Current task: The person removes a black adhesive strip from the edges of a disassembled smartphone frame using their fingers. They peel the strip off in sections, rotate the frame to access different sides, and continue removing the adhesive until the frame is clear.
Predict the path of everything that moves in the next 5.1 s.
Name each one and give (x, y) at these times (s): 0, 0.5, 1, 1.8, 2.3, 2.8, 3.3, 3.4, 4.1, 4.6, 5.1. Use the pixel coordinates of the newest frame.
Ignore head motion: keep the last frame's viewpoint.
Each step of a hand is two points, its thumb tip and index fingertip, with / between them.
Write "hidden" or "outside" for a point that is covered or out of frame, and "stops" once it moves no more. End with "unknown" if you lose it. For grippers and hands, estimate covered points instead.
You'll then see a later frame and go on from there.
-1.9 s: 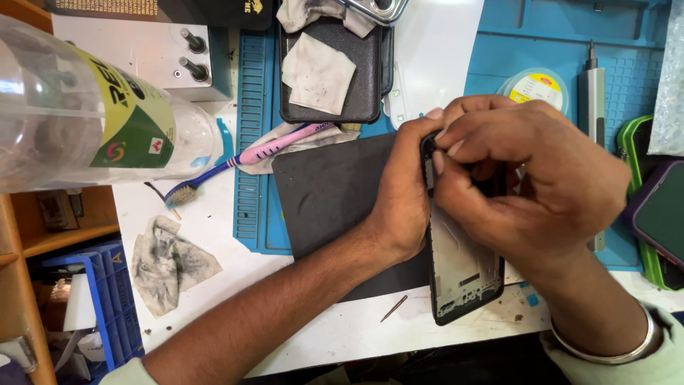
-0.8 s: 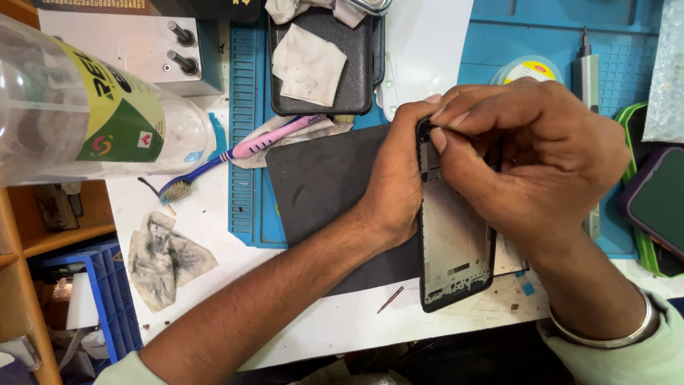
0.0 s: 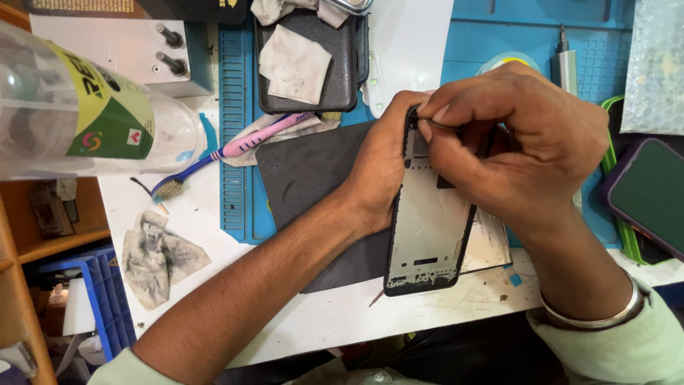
black and silver smartphone frame: (433, 205) (435, 203) (432, 209) (434, 216) (433, 218) (435, 232) (438, 228) (440, 224) (439, 217) (428, 217) (430, 216)
thin metal scraping tool: (440, 126) hidden hidden hidden (435, 153) hidden hidden hidden hidden hidden hidden
left hand: (420, 108)/(451, 112) (417, 94)/(458, 110) (412, 106)/(449, 114) (413, 117)/(444, 118) (414, 108)/(454, 128) (401, 107)/(439, 136) (407, 88)/(453, 122) (409, 83)/(453, 116) (412, 76)/(456, 113) (403, 80)/(453, 115) (409, 77)/(452, 118)
right hand: (432, 110)/(448, 105) (432, 116)/(448, 115) (433, 125)/(447, 120) (431, 132)/(442, 134) (435, 142)/(446, 142) (433, 163)/(452, 156) (450, 146)/(467, 135) (449, 141)/(466, 125) (451, 128)/(461, 113) (431, 141)/(442, 130) (432, 143)/(446, 131)

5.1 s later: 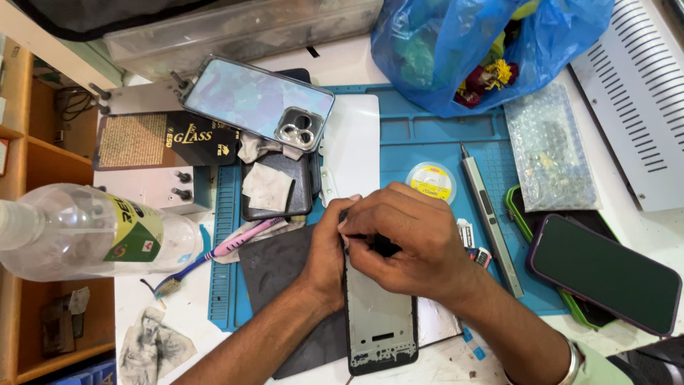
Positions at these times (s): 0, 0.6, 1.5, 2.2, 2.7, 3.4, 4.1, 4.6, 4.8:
left hand: (350, 197)/(385, 221) (363, 211)/(399, 224) (357, 204)/(394, 216) (357, 215)/(389, 228) (358, 213)/(385, 231) (358, 211)/(388, 228) (358, 207)/(386, 225) stops
right hand: (353, 237)/(354, 228) (373, 222)/(365, 214) (359, 221)/(366, 213) (358, 227)/(365, 224) (360, 234)/(365, 229) (362, 231)/(365, 223) (364, 225)/(368, 218) stops

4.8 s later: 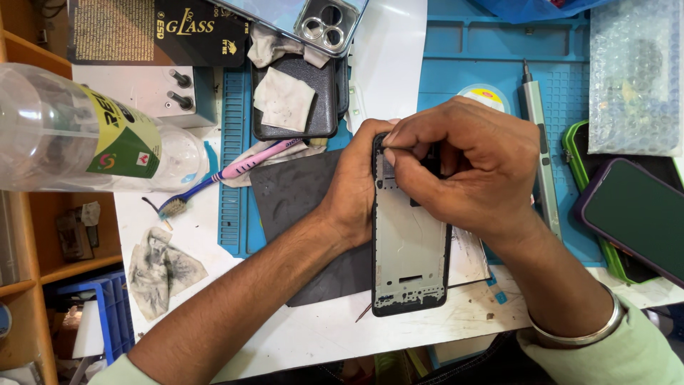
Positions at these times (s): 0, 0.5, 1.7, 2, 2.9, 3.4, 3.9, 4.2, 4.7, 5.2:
thin metal scraping tool: (398, 148) (397, 151) (395, 174) (395, 180) (395, 189) (392, 193) (392, 194) (392, 194) (389, 198) (387, 185)
left hand: (386, 124)/(423, 146) (386, 135)/(415, 139) (387, 125)/(412, 153) (389, 126)/(412, 154) (389, 129)/(416, 150) (387, 129)/(414, 151) (391, 117)/(408, 149) (387, 124)/(420, 149) (388, 125)/(409, 161) (394, 113)/(414, 149)
right hand: (401, 148)/(405, 138) (401, 150)/(403, 142) (395, 162)/(399, 154) (397, 175)/(401, 172) (396, 186)/(400, 184) (389, 190)/(398, 189) (387, 176)/(394, 177) (391, 188)/(397, 186) (389, 193)/(395, 191) (389, 170)/(393, 170)

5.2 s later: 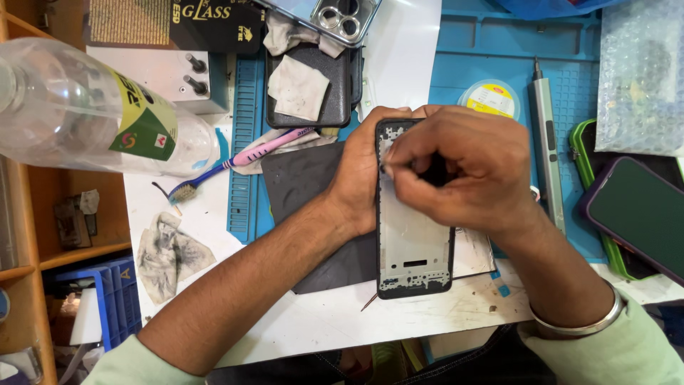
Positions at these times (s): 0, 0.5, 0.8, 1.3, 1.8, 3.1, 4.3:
black and silver smartphone frame: (414, 216) (411, 210) (407, 206) (408, 207) (409, 193) (421, 189) (416, 179)
thin metal scraping tool: (396, 173) (394, 159) (394, 201) (392, 192) (391, 185) hidden hidden
left hand: (403, 105)/(422, 141) (396, 114)/(432, 133) (397, 114)/(459, 120) (396, 108)/(460, 118) (382, 98)/(455, 101) (396, 91)/(477, 111) (388, 84)/(470, 104)
right hand: (398, 159)/(403, 158) (396, 154)/(402, 149) (390, 198)/(401, 195) (385, 177)/(398, 179) (389, 176)/(401, 178) (383, 251)/(393, 252) (378, 233)/(394, 240)

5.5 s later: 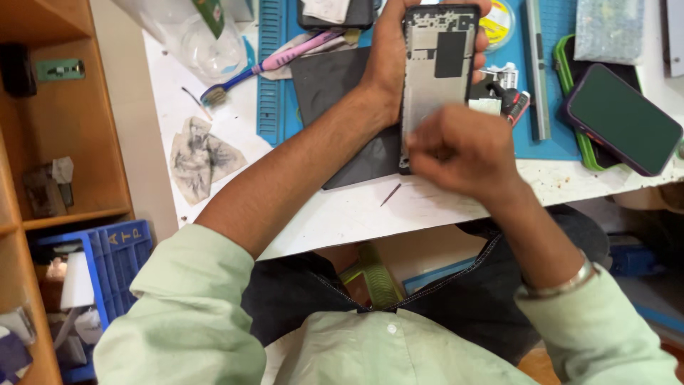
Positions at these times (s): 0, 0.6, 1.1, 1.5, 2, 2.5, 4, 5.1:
black and silver smartphone frame: (438, 88) (434, 101) (434, 102) (434, 101) (432, 109) (432, 106) (431, 115) (430, 108)
silver-backed phone display panel: (473, 162) (473, 162) (473, 162) (473, 162) (472, 165) (479, 165) (483, 171) (483, 171)
left hand: outside/(482, 8) outside/(481, 6) (428, 10)/(478, 23) (424, 4)/(452, 33) (432, 17)/(453, 45) (426, 13)/(454, 38) (434, 21)/(456, 55) (432, 8)/(462, 38)
right hand: (408, 143)/(425, 143) (417, 55)/(430, 54) (425, 55)/(434, 54) (428, 18)/(440, 17) (427, 43)/(441, 46) (429, 32)/(442, 33) (428, 54)/(444, 53) (431, 41)/(447, 42)

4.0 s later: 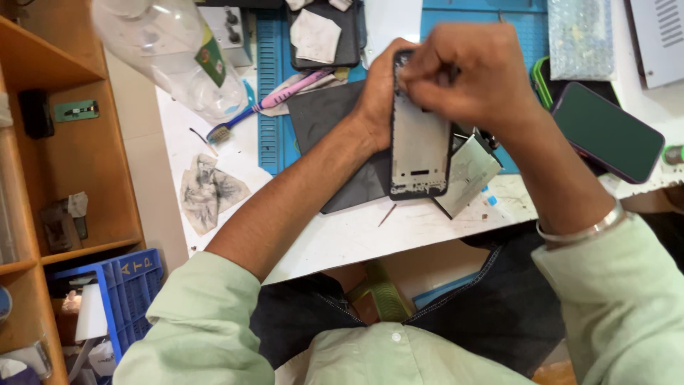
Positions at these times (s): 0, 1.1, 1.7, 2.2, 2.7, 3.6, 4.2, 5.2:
black and silver smartphone frame: (421, 126) (420, 120) (420, 113) (419, 108) stops
left hand: (415, 41)/(439, 69) (411, 30)/(441, 54) (408, 36)/(454, 48) (413, 21)/(463, 28) (416, 26)/(465, 38) (400, 15)/(458, 48) (396, 18)/(455, 51) (399, 12)/(461, 45)
right hand: (410, 71)/(423, 70) (410, 60)/(424, 60) (400, 94)/(418, 95) (403, 88)/(415, 89) (396, 152)/(409, 152) (399, 162)/(407, 161) (399, 174)/(408, 173) (391, 182)/(402, 180)

